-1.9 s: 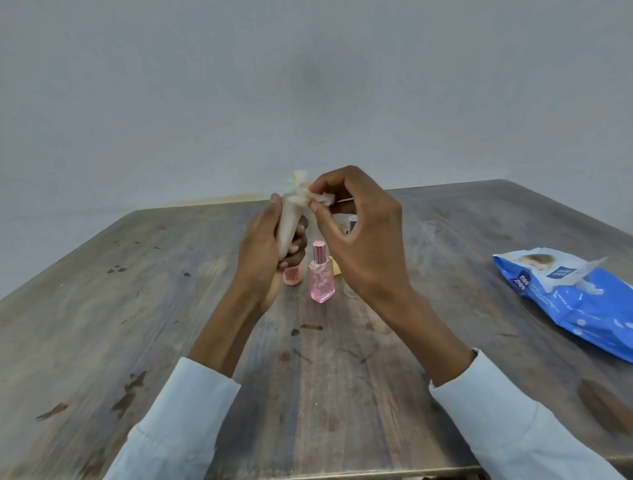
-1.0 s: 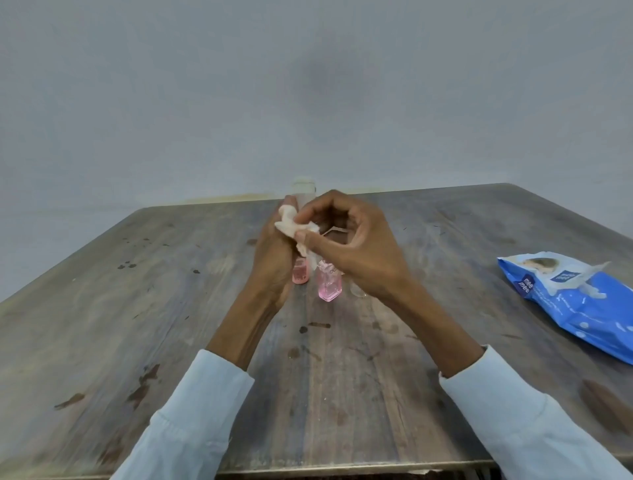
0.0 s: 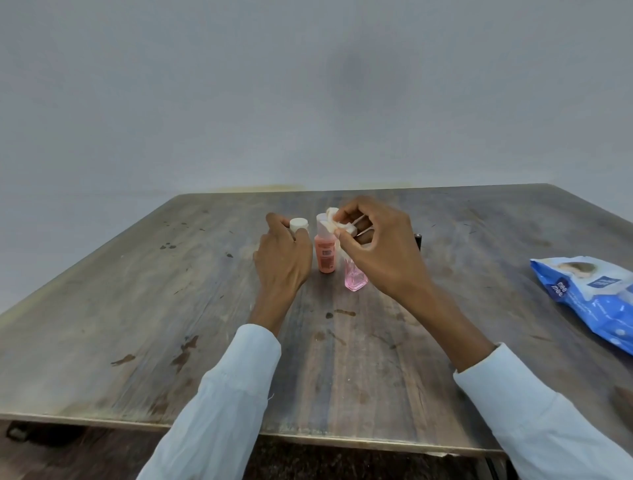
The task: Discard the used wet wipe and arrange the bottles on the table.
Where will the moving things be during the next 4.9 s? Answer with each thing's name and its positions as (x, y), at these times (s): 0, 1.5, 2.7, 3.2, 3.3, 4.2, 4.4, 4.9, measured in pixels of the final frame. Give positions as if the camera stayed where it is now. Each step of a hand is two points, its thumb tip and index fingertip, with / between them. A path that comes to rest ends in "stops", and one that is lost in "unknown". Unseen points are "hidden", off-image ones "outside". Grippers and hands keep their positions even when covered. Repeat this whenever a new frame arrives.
beige squeeze bottle: (299, 236) (339, 239) (339, 239) (339, 239) (339, 239) (295, 222) (280, 220) (277, 239)
white wet wipe: (336, 221) (451, 230) outside outside outside hidden hidden hidden
left hand: (295, 228)/(286, 226) (438, 213)/(442, 196) (382, 230)/(397, 207) (292, 226)/(307, 220) (303, 233)/(313, 229) (291, 220)/(287, 217) (273, 207)/(266, 207) (277, 223)/(285, 218)
right hand: (338, 230)/(340, 223) (476, 234)/(472, 212) (441, 208)/(442, 197) (379, 181)/(379, 196) (369, 188)/(373, 201) (359, 198)/(363, 208) (354, 203)/(357, 209) (346, 198)/(346, 194)

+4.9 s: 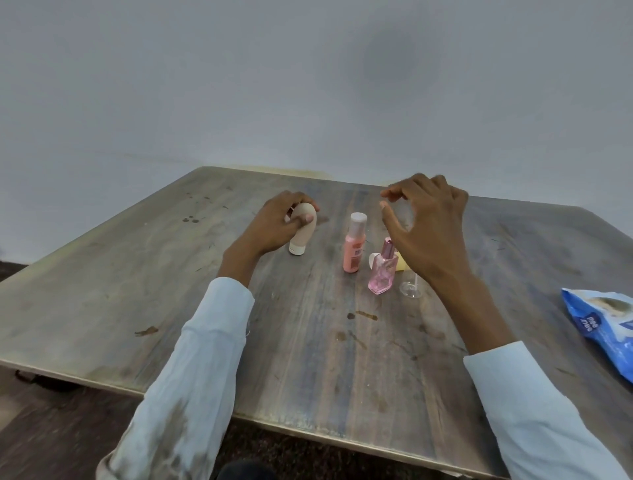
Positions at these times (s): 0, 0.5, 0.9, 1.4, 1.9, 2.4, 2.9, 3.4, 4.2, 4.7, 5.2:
beige squeeze bottle: (302, 229) (296, 232) (293, 227) (289, 226) (289, 228) (288, 229) (287, 231) (286, 236) (285, 225) stops
pink bottle with white cap: (354, 243) (353, 245) (326, 241) (313, 231) (319, 236) (314, 230) (309, 228) (312, 229) (316, 228) stops
yellow squeeze bottle: (399, 262) (399, 262) (399, 262) (399, 262) (399, 262) (399, 262) (399, 262) (399, 262) (399, 262) (399, 262) (401, 249)
left hand: (307, 214)/(315, 209) (314, 214)/(305, 216) (290, 219)/(301, 193) (279, 216)/(298, 197) (282, 217)/(300, 203) (285, 216)/(299, 206) (288, 216)/(302, 206) (290, 215)/(303, 208) (341, 201)/(350, 185) (375, 239)/(391, 242) (373, 255)/(380, 255)
right hand: (387, 201)/(387, 197) (352, 220)/(352, 208) (328, 223)/(325, 209) (306, 209)/(320, 203) (324, 217)/(309, 212) (319, 212)/(315, 198) (317, 214)/(308, 197) (321, 214)/(310, 199) (369, 197)/(368, 188) (382, 248)/(388, 240) (383, 247)/(391, 240)

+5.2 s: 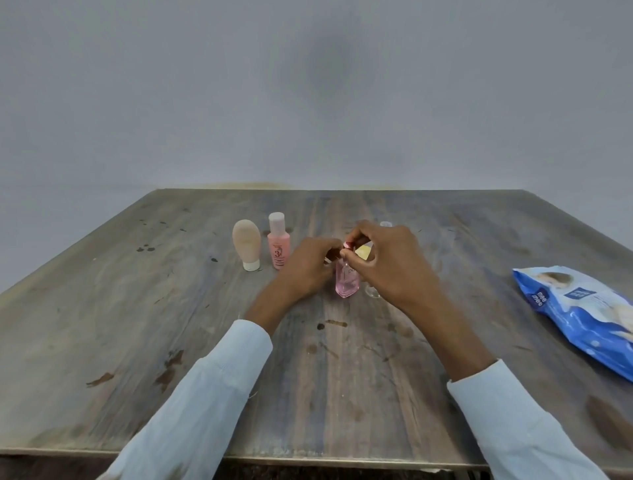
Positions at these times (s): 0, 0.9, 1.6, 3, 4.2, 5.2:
yellow squeeze bottle: (362, 252) (343, 252) (319, 235) (286, 200) (286, 248) (280, 246)
pink glass perfume bottle: (347, 275) (348, 276) (346, 272) (338, 263) stops
left hand: (338, 262)/(344, 261) (336, 262)/(339, 245) (304, 227)/(324, 217) (279, 198)/(296, 201) (295, 207)/(297, 206) (293, 206)/(294, 213)
right hand: (344, 253)/(350, 246) (333, 267)/(352, 245) (344, 263)/(348, 248) (318, 169)/(322, 153) (302, 225)/(307, 213) (349, 254)/(333, 246)

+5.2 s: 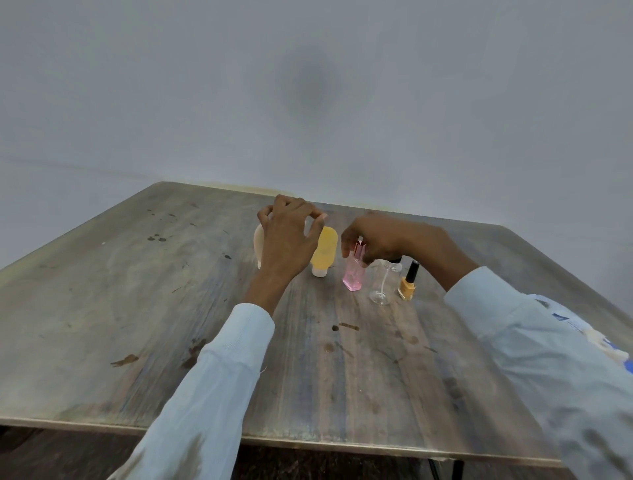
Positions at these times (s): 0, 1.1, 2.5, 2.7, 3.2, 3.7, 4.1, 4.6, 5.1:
clear spray bottle: (385, 278) (385, 278) (385, 278) (385, 278) (385, 278) (388, 271) (381, 256) stops
left hand: (320, 215)/(319, 221) (326, 224)/(326, 219) (326, 234)/(329, 221) (326, 234)/(330, 222) (335, 235)/(337, 220) (371, 258)/(373, 243) (366, 261)/(372, 242) (363, 258)/(370, 246) (363, 259)/(369, 248)
right hand: (363, 264)/(348, 255) (359, 262)/(352, 250) (357, 256)/(355, 238) (355, 257)/(356, 237) (360, 233)/(371, 221) (378, 264)/(390, 246) (375, 248)/(386, 235) (377, 249)/(389, 235) (390, 249)/(405, 237)

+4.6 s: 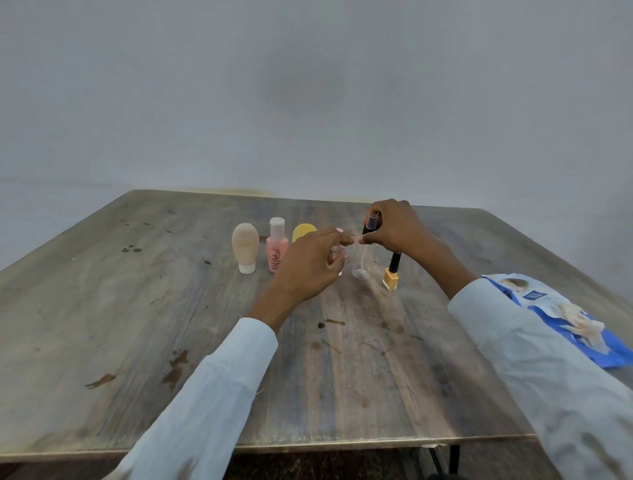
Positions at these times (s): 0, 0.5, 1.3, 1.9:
right hand: (358, 242)/(369, 227) (371, 241)/(385, 227) (391, 254)/(399, 250) (391, 253)/(401, 253)

